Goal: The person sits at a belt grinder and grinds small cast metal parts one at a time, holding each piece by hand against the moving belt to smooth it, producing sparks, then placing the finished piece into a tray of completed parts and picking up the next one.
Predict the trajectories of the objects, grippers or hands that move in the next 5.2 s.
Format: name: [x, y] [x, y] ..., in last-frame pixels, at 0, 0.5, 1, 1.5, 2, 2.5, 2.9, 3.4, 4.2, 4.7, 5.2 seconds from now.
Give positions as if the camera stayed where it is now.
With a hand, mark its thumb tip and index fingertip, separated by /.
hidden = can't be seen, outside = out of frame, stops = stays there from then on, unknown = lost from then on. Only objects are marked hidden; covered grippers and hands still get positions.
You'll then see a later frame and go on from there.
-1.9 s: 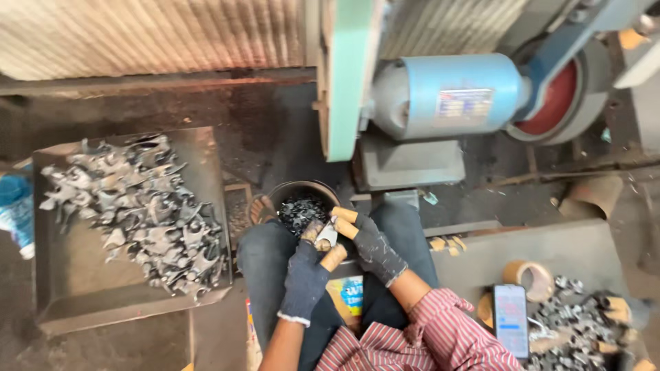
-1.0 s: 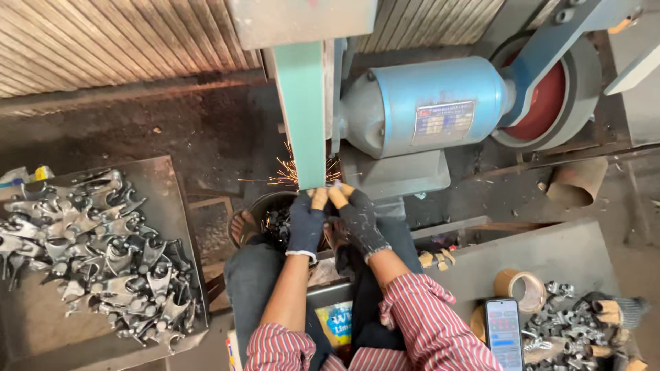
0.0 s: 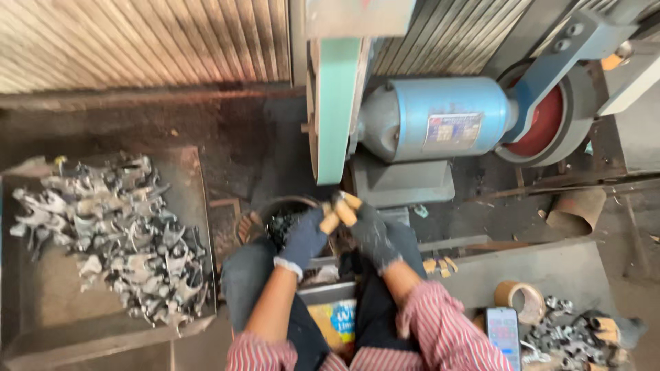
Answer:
cast metal shift fork: [334, 202] [331, 194] [336, 193] [333, 191] [345, 191] [339, 217] [331, 199] [336, 229] [330, 199] [336, 219] [326, 194]
left hand: [332, 219]/[330, 210] [335, 202]/[329, 206] [332, 204]/[340, 199] [331, 192]/[330, 191] [349, 194]/[347, 195] [344, 237]/[338, 213] [331, 202]/[340, 204] [337, 254]/[330, 219] [330, 198]/[338, 196] [339, 229]/[344, 214] [326, 198]/[320, 196]
right hand: [336, 208]/[332, 201] [334, 191]/[325, 194] [334, 197]/[333, 196] [338, 191]/[333, 190] [358, 194]/[352, 192] [338, 235]/[338, 207] [324, 205]/[318, 204] [330, 246]/[327, 223] [323, 210]/[324, 201] [334, 215]/[329, 212] [329, 195]/[325, 201]

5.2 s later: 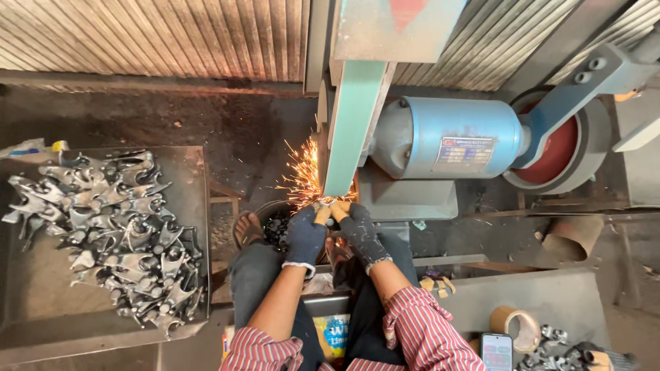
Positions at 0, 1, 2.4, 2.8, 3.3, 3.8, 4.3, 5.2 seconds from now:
cast metal shift fork: [328, 201] [107, 218] hidden hidden hidden hidden hidden hidden
cast metal shift fork: hidden hidden [327, 199] [347, 198] [357, 197] [329, 197] stops
left hand: [328, 206]/[322, 203] [149, 225]/[127, 210] [324, 210]/[326, 210] [342, 204]/[338, 199] [357, 206]/[358, 202] [324, 208]/[322, 198] [331, 207]/[318, 208] [326, 199]/[326, 197]
right hand: [331, 203]/[327, 208] [317, 248]/[322, 232] [337, 204]/[332, 200] [352, 197]/[342, 197] [366, 200]/[365, 186] [326, 199]/[327, 195] [338, 191]/[322, 194] [335, 202]/[332, 204]

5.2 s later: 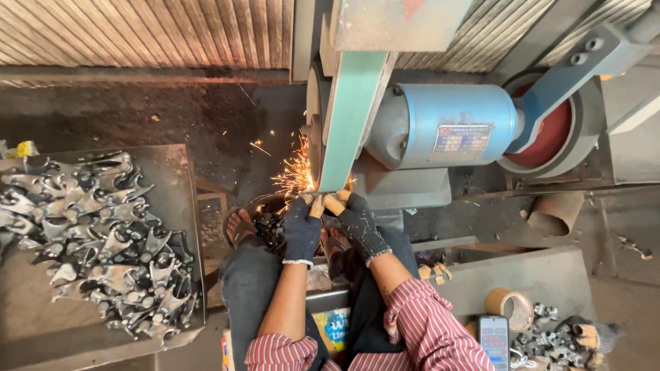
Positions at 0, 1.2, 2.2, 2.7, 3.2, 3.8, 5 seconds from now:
cast metal shift fork: [326, 195] [330, 236] [330, 247] [340, 235] [331, 201] [336, 223] [340, 197]
left hand: [319, 197]/[318, 195] [322, 257]/[326, 225] [343, 263]/[326, 229] [349, 262]/[340, 218] [332, 198]/[337, 194] [341, 246]/[342, 217] [304, 212]/[290, 197]
right hand: [328, 199]/[324, 201] [325, 252]/[321, 243] [330, 251]/[315, 247] [340, 246]/[327, 246] [315, 211]/[314, 215] [344, 221]/[331, 223] [356, 200]/[356, 186]

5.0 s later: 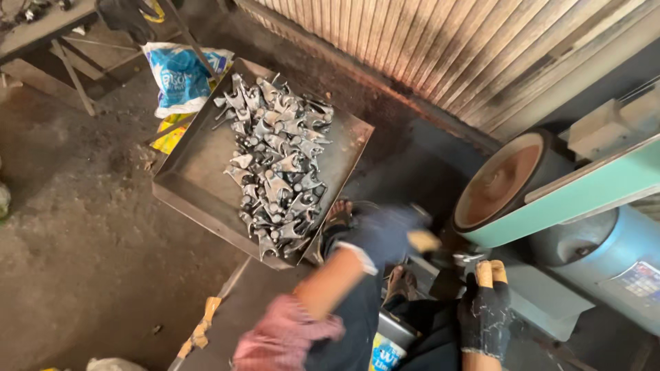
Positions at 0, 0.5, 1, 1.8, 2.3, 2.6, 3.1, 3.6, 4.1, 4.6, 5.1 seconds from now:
cast metal shift fork: [469, 258] [273, 159] [293, 168] stops
cast metal shift fork: hidden hidden [398, 270] [443, 239] [455, 246] [462, 250] [451, 256] [451, 246] [457, 250] [458, 246] [471, 253]
left hand: [429, 246]/[420, 226] [291, 178]/[280, 162] [399, 283]/[400, 252] [441, 248]/[441, 236] [451, 247]/[450, 245] [465, 251]/[460, 246] [440, 270]/[444, 258] [446, 255]/[440, 250] [443, 258]/[448, 261] [454, 244]/[453, 239] [471, 257]/[466, 253]
right hand: [481, 271]/[487, 258] [380, 291]/[389, 268] [407, 279]/[394, 263] [450, 233]/[436, 228] [464, 251]/[457, 245] [476, 255]/[468, 249] [454, 262]/[450, 254] [457, 246]/[445, 244] [459, 254]/[450, 252] [460, 249]/[452, 246] [479, 259]/[470, 252]

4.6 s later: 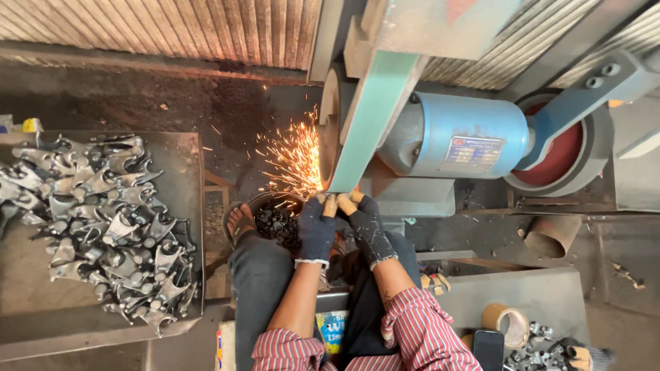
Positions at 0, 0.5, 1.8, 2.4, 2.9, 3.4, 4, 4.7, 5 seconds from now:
cast metal shift fork: [336, 196] [349, 195] [338, 238] [337, 208] [333, 203] [333, 206] [353, 196] [158, 250] [168, 253]
left hand: [331, 197]/[329, 192] [351, 198]/[347, 196] [327, 260]/[333, 223] [331, 201]/[340, 201] [337, 211]/[340, 203] [326, 216]/[320, 210] [366, 210]/[362, 206] [178, 264]/[167, 247] [276, 261]/[274, 254]
right hand: [339, 196]/[333, 197] [357, 196]/[349, 194] [330, 254]/[330, 232] [322, 225]/[321, 203] [324, 217]/[322, 211] [335, 211]/[334, 206] [369, 191]/[362, 191] [298, 254]/[297, 233] [302, 256]/[303, 228]

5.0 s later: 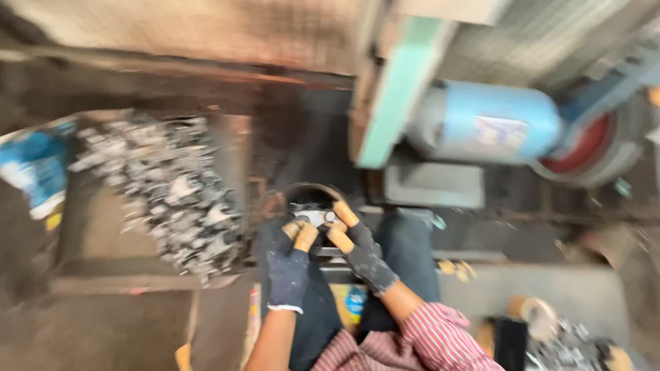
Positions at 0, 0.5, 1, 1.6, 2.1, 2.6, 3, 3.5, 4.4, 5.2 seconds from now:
cast metal shift fork: [315, 217] [359, 211] [353, 185] [375, 183] [370, 199] [365, 183] [361, 187] [362, 179] [384, 187] [362, 186]
left hand: [310, 232]/[309, 227] [355, 217]/[353, 211] [349, 192]/[347, 193] [373, 180]/[369, 184] [369, 210]/[367, 200] [365, 194]/[363, 191] [367, 191]/[357, 182] [355, 183]/[356, 176] [382, 199]/[379, 195] [369, 192]/[369, 194]
right hand: [333, 231]/[335, 208] [362, 214]/[350, 216] [359, 189]/[354, 191] [380, 182]/[373, 179] [372, 205]/[383, 189] [367, 187]/[368, 194] [371, 183]/[357, 183] [362, 182]/[358, 186] [388, 200]/[388, 194] [356, 195]/[352, 192]

